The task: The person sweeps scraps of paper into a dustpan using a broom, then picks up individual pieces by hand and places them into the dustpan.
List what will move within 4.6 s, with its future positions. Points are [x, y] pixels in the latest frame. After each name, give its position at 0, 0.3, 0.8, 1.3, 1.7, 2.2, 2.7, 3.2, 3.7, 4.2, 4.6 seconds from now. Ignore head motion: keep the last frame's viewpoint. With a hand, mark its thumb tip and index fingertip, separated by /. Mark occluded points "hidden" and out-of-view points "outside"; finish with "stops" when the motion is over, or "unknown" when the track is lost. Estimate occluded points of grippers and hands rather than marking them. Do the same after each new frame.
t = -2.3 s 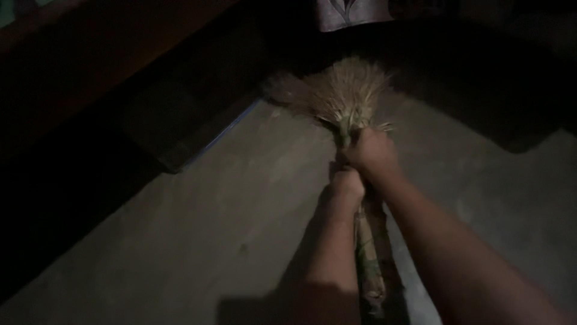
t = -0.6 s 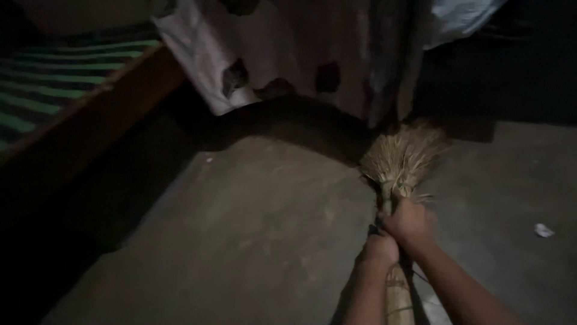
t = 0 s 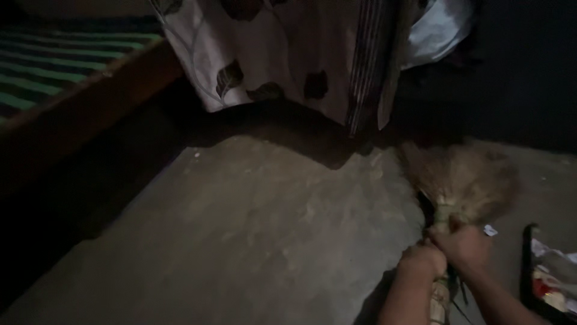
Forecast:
straw broom: [446, 217] [479, 219] [480, 213] outside outside outside outside outside outside outside outside
left hand: [442, 239]/[436, 250] [446, 251]/[437, 258] [469, 247]/[463, 262] outside outside outside outside outside outside outside outside
right hand: [428, 233]/[453, 222] [443, 234]/[468, 223] [462, 237]/[478, 211] outside outside outside outside outside outside outside outside

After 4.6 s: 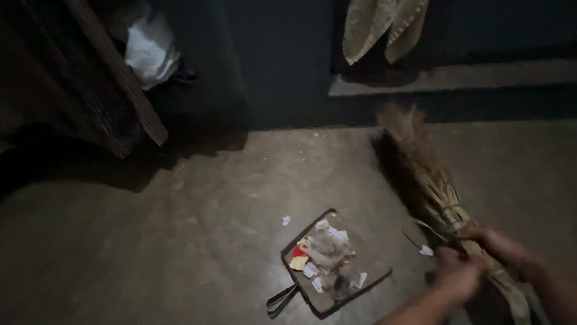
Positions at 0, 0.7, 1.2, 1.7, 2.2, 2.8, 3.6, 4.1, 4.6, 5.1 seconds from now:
straw broom: [451, 214] [457, 274] [412, 261] [427, 274] [430, 292] [451, 313] outside [445, 291] [448, 311] [433, 314]
small blue scrap: hidden [424, 198] [406, 183] [403, 191] [399, 198] [393, 202] [383, 210] stops
left hand: [483, 263]/[462, 265] [423, 210]/[409, 194] [398, 197]/[391, 181] [388, 192]/[385, 193] [375, 197]/[372, 195] [327, 214]/[323, 212] [447, 243]/[448, 233] [435, 212]/[431, 206] [329, 204]/[324, 205] [444, 186]/[454, 168]
right hand: [468, 238]/[463, 245] [455, 278]/[441, 278] [445, 304]/[432, 298] [459, 321]/[437, 313] outside outside outside outside/[441, 324] outside outside

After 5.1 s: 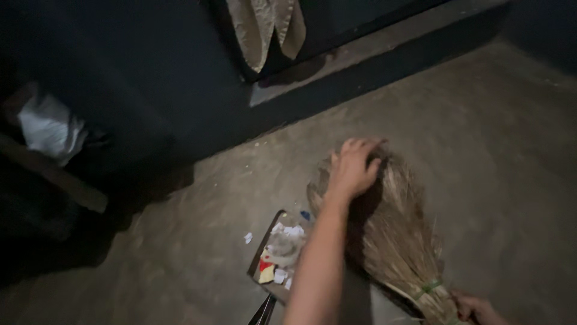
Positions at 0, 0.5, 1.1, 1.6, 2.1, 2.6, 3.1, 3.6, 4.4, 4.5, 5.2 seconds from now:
straw broom: [419, 271] [422, 279] [447, 259] [451, 268] [421, 249] [419, 259] [398, 265] [414, 268] [430, 264] [432, 265] [417, 245]
left hand: [372, 161]/[375, 140] [345, 158]/[342, 155] [330, 204]/[320, 181] [299, 207]/[298, 196] [357, 206]/[353, 197] [321, 168]/[317, 165] [321, 160]/[319, 155] [323, 148]/[323, 147] [297, 167]/[294, 178] [299, 185]/[294, 191] [348, 178]/[316, 164]
right hand: [454, 291]/[442, 287] [464, 291]/[460, 289] [498, 286]/[501, 287] [498, 285]/[501, 286] [456, 284]/[425, 282] [438, 282]/[432, 274] [441, 271]/[436, 266] [441, 240]/[425, 254] [441, 227]/[436, 236] [443, 228]/[440, 233] [416, 216]/[411, 224]

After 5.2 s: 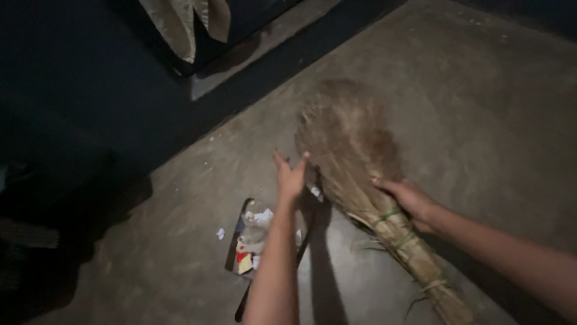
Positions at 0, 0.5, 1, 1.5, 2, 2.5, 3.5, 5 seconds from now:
straw broom: [379, 208] [366, 207] [379, 210] [373, 188] [354, 195] [343, 204] [336, 187] [295, 203]
dark metal dustpan: [259, 242] [259, 242] [259, 242] [259, 242] [229, 288] [232, 278] [216, 293] [212, 289]
left hand: [304, 158]/[270, 151] [292, 176]/[285, 170] [295, 187]/[290, 170] [252, 248]/[225, 230] [254, 291]/[220, 280] [263, 278]/[231, 263] [252, 298]/[249, 291] [256, 287]/[254, 288]
right hand: [372, 181]/[371, 189] [371, 191]/[366, 198] [377, 212]/[378, 200] [367, 185]/[382, 157] [341, 200]/[351, 163] [326, 202]/[336, 167] [326, 189]/[328, 164] [288, 211]/[292, 173]

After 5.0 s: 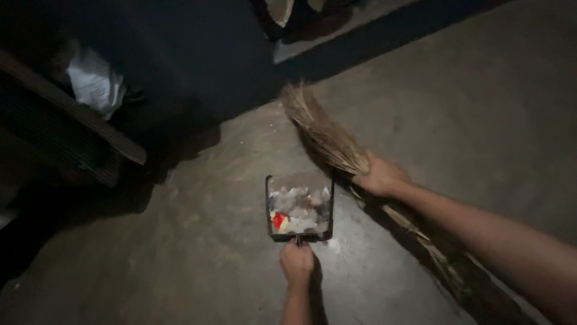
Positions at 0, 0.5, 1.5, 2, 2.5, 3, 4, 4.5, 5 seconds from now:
straw broom: [365, 176] [373, 184] [367, 185] [363, 248] [350, 238] [317, 258] [328, 244] [346, 204] [334, 218]
dark metal dustpan: [299, 206] [292, 205] [259, 200] [253, 199] [260, 205] [250, 182] [254, 187] [266, 193] [269, 178]
left hand: [304, 242]/[301, 242] [303, 237]/[301, 241] [260, 232]/[255, 238] [259, 223]/[256, 225] [263, 235]/[258, 237] [260, 215]/[254, 214] [267, 220]/[263, 219] [273, 227]/[269, 228] [275, 218]/[270, 218]
right hand: [357, 181]/[370, 148] [361, 188]/[373, 158] [374, 203]/[355, 160] [362, 261]/[341, 213] [354, 254]/[337, 216] [321, 270]/[300, 234] [327, 253]/[313, 216] [338, 218]/[338, 180] [332, 231]/[320, 196]

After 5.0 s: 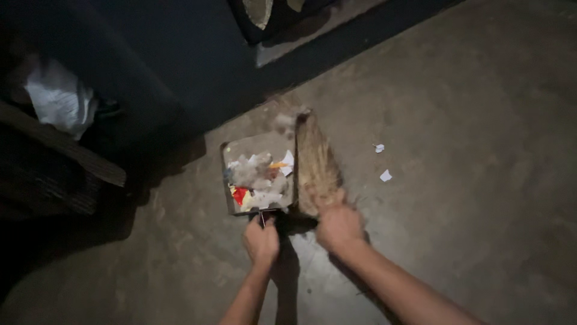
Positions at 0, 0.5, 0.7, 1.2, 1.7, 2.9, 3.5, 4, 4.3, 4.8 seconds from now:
straw broom: [331, 209] [336, 178] [361, 172] [436, 160] [414, 161] [412, 178] [433, 176] [440, 190] [424, 227] [451, 243]
dark metal dustpan: [259, 173] [247, 189] [255, 190] [309, 192] [309, 217] [312, 219] [336, 222] [354, 231] [332, 242] [331, 238]
crumpled white paper scrap: [380, 148] [380, 148] [380, 148] [380, 148] [380, 148] [380, 148] [380, 148] [375, 181] [372, 201] [367, 235]
left hand: [270, 217]/[265, 218] [261, 230]/[256, 230] [263, 231]/[259, 232] [294, 228]/[290, 229] [281, 245]/[283, 242] [286, 257]/[284, 257] [310, 264]/[302, 262] [334, 276]/[328, 268] [323, 279]/[315, 275] [316, 281]/[311, 276]
right hand: [330, 223]/[314, 189] [328, 192]/[326, 162] [353, 188]/[356, 148] [419, 160]/[443, 128] [400, 155]/[412, 131] [398, 189]/[415, 155] [427, 189]/[431, 156] [432, 204]/[437, 197] [419, 240]/[418, 216] [440, 248]/[447, 242]

